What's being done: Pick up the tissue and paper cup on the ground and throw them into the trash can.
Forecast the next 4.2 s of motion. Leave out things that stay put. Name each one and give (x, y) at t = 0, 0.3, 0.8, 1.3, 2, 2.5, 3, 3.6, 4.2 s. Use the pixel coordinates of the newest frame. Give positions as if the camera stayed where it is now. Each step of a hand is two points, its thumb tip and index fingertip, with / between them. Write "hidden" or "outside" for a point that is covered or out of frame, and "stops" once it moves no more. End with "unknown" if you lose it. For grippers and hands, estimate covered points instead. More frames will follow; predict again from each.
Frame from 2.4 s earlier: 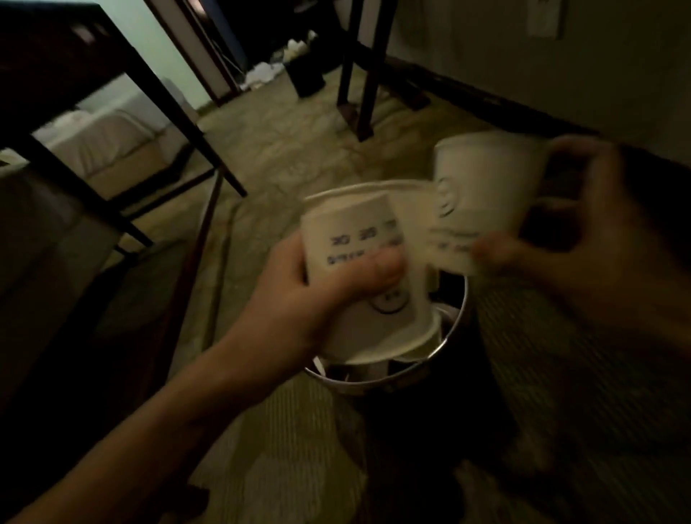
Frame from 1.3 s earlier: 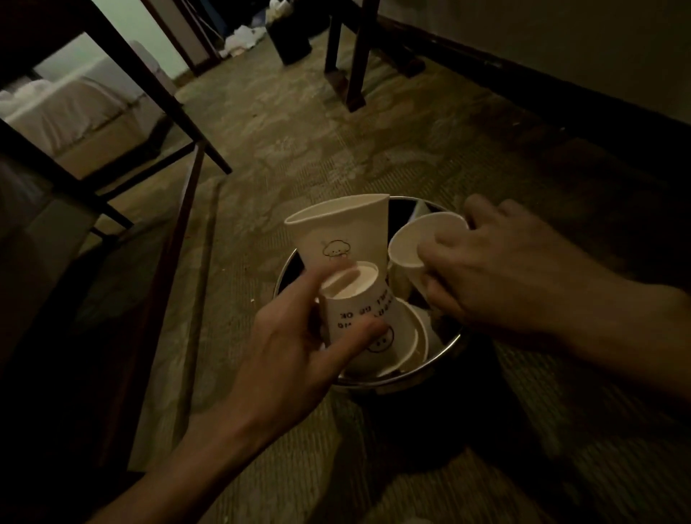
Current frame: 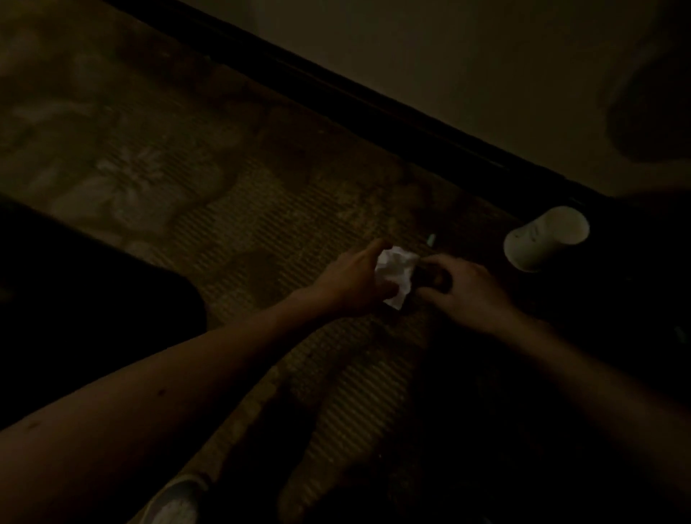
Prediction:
crumpled white tissue: (396, 273) (400, 263) (437, 263) (421, 274) (398, 263) hidden hidden hidden outside
white smiley paper cup: (545, 239) (545, 239) (545, 239) (508, 239) (477, 220) hidden hidden outside outside
left hand: (396, 287)/(392, 241) (399, 258)/(394, 262) (426, 240)/(437, 256) (426, 249)/(424, 248) (405, 231)/(397, 228) unknown
right hand: (415, 290)/(416, 263) (420, 288)/(407, 275) (463, 242)/(457, 243) (502, 228)/(529, 197) (489, 206)/(515, 191) unknown

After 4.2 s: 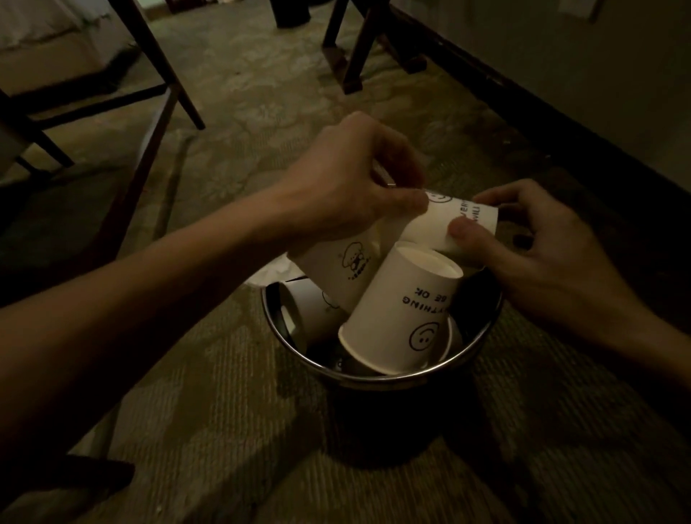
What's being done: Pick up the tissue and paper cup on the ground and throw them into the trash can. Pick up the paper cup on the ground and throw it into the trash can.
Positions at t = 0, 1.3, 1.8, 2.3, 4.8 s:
white smiley paper cup: (451, 225) (318, 210) (318, 210) hidden hidden

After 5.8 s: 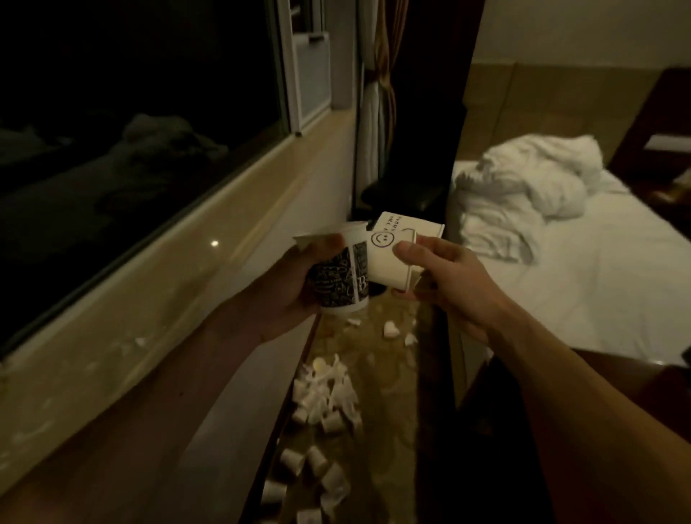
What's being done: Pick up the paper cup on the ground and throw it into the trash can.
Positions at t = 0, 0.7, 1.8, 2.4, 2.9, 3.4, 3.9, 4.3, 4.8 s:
black patterned paper cup: (339, 270) (363, 155) (398, 196) (376, 170) (380, 184) (383, 233) (394, 246) (381, 249) hidden
white smiley paper cup: hidden hidden hidden hidden hidden (389, 231) (397, 242) (382, 241) (376, 246)
flattened smiley paper cup: (404, 246) (416, 129) (425, 193) (397, 173) (390, 173) (385, 227) (396, 235) (383, 233) (380, 241)
left hand: (351, 251)/(373, 240) (373, 120)/(377, 127) (397, 178)/(401, 186) (376, 149)/(379, 168) (383, 171)/(378, 183) (382, 222)/(380, 235) (393, 243)/(394, 244) (379, 244)/(376, 251) (372, 246)/(371, 253)
right hand: (398, 249)/(394, 245) (415, 121)/(415, 129) (432, 180)/(428, 190) (402, 162)/(399, 172) (392, 164)/(391, 171) (386, 220)/(387, 227) (397, 233)/(394, 237) (381, 234)/(381, 235) (374, 239)/(377, 239)

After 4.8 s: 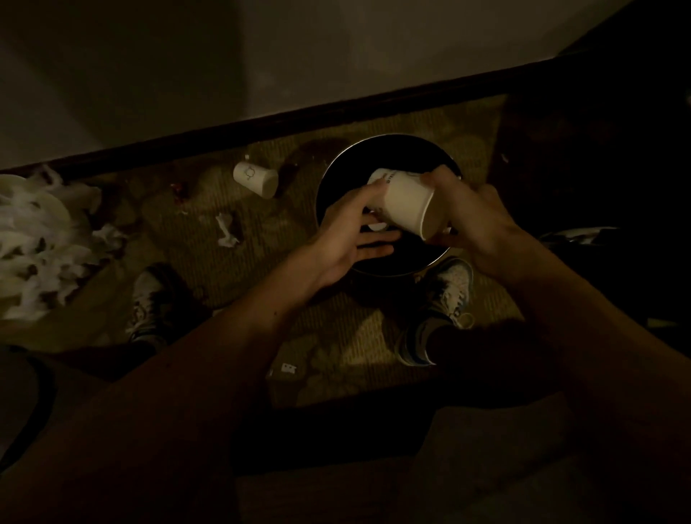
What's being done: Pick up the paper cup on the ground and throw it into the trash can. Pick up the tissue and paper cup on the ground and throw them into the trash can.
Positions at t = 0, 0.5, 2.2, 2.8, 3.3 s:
white smiley paper cup: (408, 202) (369, 229) hidden hidden hidden
flattened smiley paper cup: (449, 211) (428, 211) hidden hidden hidden
left hand: (381, 185)/(381, 195) (374, 204)/(354, 199) (118, 275)/(124, 281) (190, 224)/(191, 227) (232, 229)/(218, 219)
right hand: (420, 176)/(433, 192) (434, 196)/(427, 205) (214, 228)/(217, 227) (228, 200)/(234, 176) (245, 205)/(238, 162)

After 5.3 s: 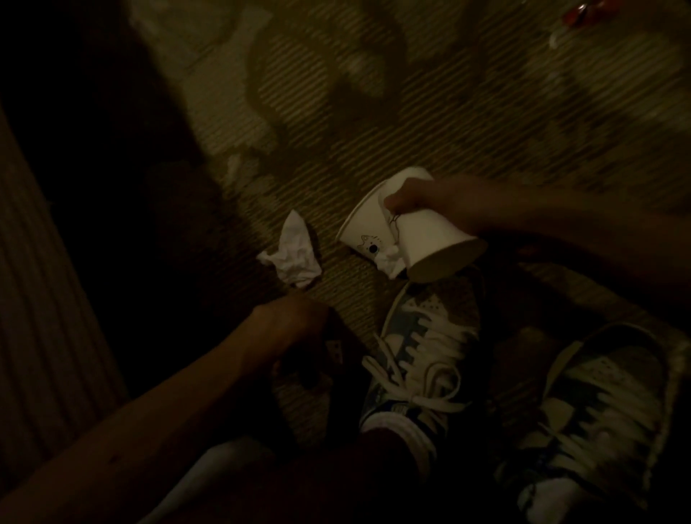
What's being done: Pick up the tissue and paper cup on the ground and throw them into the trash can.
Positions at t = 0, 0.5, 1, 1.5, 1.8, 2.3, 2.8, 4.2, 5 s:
white paper cup with line drawing: hidden hidden (450, 201) (450, 199) (529, 93) hidden hidden hidden hidden
small crumpled white tissue: (293, 254) (304, 250) (316, 247) (366, 249) (444, 116) hidden hidden hidden hidden
white paper cup with cartoon print: (367, 229) (367, 229) (367, 229) (396, 222) (448, 141) hidden hidden hidden hidden

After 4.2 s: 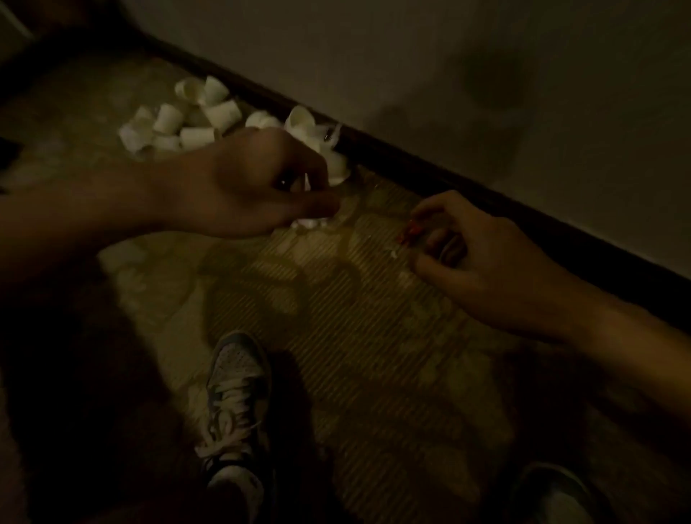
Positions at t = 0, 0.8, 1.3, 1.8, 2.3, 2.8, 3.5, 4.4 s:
white smiley paper cup: hidden (278, 191) (279, 201) (270, 208) (309, 186) (367, 188) (346, 227) (304, 216)
wad of white tissues: hidden hidden hidden (225, 224) (266, 205) (317, 210) (272, 224) (271, 225)
left hand: (347, 201)/(326, 217) (268, 187)/(259, 179) (266, 203)/(265, 189) (208, 216)/(219, 224) (252, 211)/(251, 210) (333, 212)/(332, 196) (271, 220)/(274, 211) (271, 201)/(276, 232)
right hand: (407, 255)/(404, 217) (291, 199)/(292, 185) (289, 209)/(273, 180) (272, 228)/(263, 193) (289, 196)/(307, 176) (344, 187)/(367, 172) (321, 228)/(345, 211) (284, 206)/(305, 210)

